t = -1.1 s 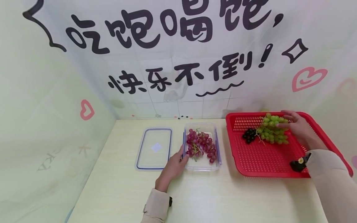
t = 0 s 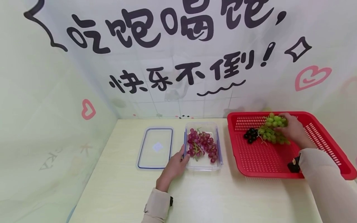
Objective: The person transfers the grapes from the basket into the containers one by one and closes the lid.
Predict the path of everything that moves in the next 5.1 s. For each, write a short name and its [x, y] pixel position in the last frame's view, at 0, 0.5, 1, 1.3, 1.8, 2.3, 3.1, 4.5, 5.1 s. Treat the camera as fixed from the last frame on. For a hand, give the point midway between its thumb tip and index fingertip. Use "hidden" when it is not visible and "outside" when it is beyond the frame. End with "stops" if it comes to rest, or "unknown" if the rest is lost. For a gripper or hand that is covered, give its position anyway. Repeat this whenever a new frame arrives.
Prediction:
green grape bunch: [276, 121] [280, 120] [283, 117] [284, 114] [283, 112] [276, 108] [259, 111] [216, 130] [208, 140]
right hand: [271, 122] [274, 121] [278, 118] [280, 115] [278, 111] [271, 107] [252, 110] [209, 128] [202, 137]

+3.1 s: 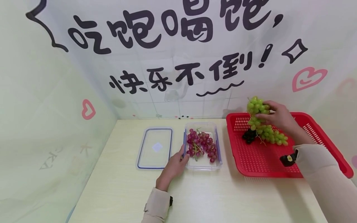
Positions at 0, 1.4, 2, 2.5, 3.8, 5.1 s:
green grape bunch: [257, 111] [215, 129] [207, 139] [206, 144] [203, 155] [203, 156]
right hand: [251, 110] [209, 128] [201, 137] [200, 141] [203, 148] [213, 133]

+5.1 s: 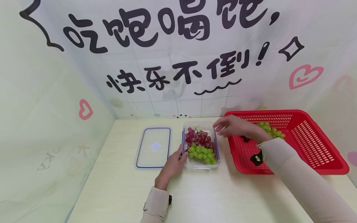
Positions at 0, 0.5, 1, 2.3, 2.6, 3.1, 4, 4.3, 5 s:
right hand: [211, 131] [215, 127] [224, 120] [248, 119] [250, 120] [255, 123] [257, 128] [257, 130] [257, 132]

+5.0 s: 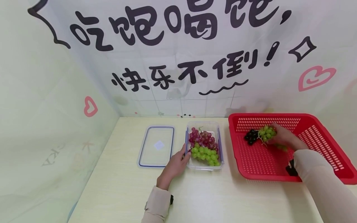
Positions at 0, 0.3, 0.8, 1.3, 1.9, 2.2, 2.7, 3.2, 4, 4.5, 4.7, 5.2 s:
green grape bunch: [272, 136] [272, 137] [272, 137] [272, 134] [266, 130] [264, 127] [256, 125] [248, 123] [239, 124] [235, 122] [234, 122] [227, 120]
right hand: [263, 134] [263, 135] [263, 134] [261, 130] [255, 126] [253, 122] [247, 120] [238, 119] [229, 118] [225, 117] [225, 116] [219, 115]

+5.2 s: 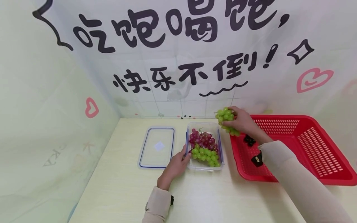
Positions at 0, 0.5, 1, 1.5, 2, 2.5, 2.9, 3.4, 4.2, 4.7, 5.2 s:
green grape bunch: [227, 121] [219, 123] [214, 125] [212, 124] [208, 125] [205, 129] [204, 131] stops
right hand: [219, 116] [210, 118] [207, 121] [205, 120] [200, 121] [197, 125] [198, 126] [199, 125] [206, 117] [219, 113] [226, 115]

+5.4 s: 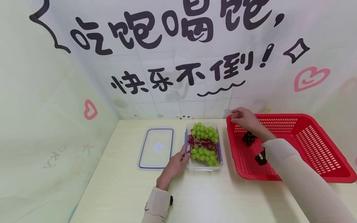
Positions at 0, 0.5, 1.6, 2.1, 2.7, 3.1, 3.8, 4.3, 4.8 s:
small black grape bunch: [249, 138] [249, 138] [249, 138] [249, 138] [249, 138] [249, 136] [246, 136] [244, 136] [241, 134]
right hand: [226, 116] [231, 120] [239, 125] [240, 129] [239, 134] [240, 138] [239, 139] [238, 139] [236, 136]

